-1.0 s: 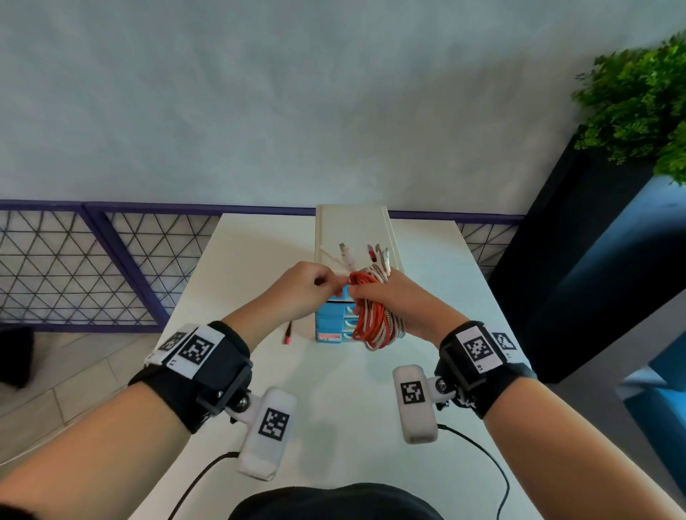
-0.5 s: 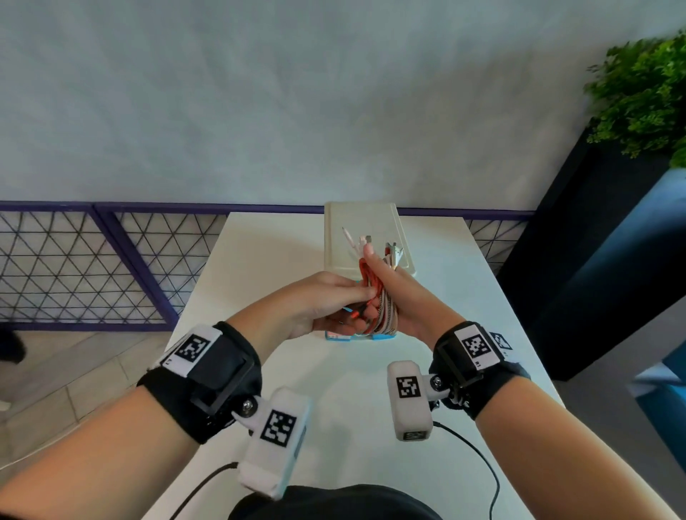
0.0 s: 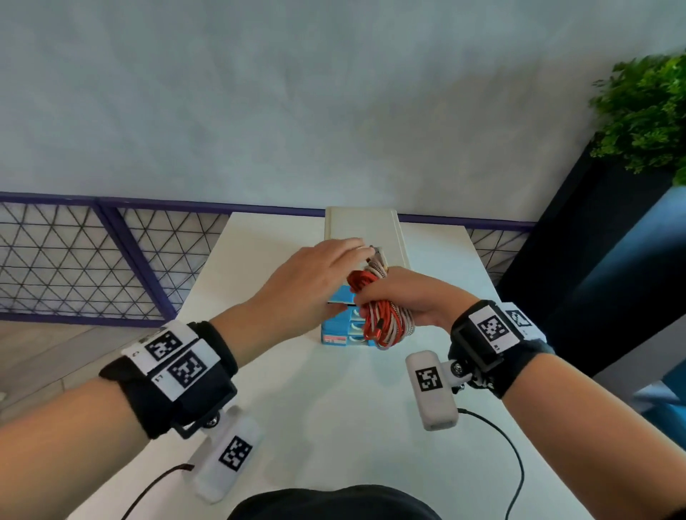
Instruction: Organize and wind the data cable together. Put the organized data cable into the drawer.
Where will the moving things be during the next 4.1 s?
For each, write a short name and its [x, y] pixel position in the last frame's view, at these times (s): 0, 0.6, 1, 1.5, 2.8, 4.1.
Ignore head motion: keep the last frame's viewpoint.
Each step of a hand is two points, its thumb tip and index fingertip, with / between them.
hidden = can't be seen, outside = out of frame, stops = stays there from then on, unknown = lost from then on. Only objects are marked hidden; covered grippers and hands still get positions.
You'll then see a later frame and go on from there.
bundle of red and white data cables: [381, 308] [386, 333] [349, 326] [355, 337] [397, 292] [362, 298]
blue plastic drawer: [344, 295] [344, 295] [344, 295] [344, 295] [372, 328] [354, 328]
left hand: [346, 307]/[369, 257] [361, 300]/[366, 289] [343, 320]/[342, 312] [353, 356]/[356, 336] [350, 342]/[355, 283] [343, 296]/[360, 291]
right hand: [355, 304]/[357, 305] [350, 327]/[349, 333] [329, 352]/[350, 285] [366, 342]/[364, 323] [415, 320]/[419, 299] [358, 311]/[375, 305]

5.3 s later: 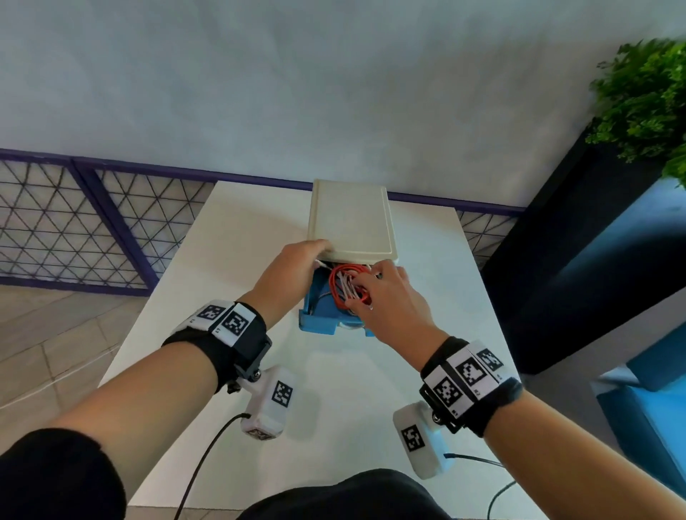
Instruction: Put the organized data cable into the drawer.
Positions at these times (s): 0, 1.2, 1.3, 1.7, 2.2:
left hand: [314, 261]/[335, 250] [320, 270]/[327, 260] [319, 267]/[323, 260] [310, 254]/[323, 263] [328, 267]/[326, 253]
right hand: [348, 298]/[353, 280] [350, 301]/[346, 292] [344, 298]/[344, 293] [335, 324]/[342, 294] [339, 313]/[348, 253]

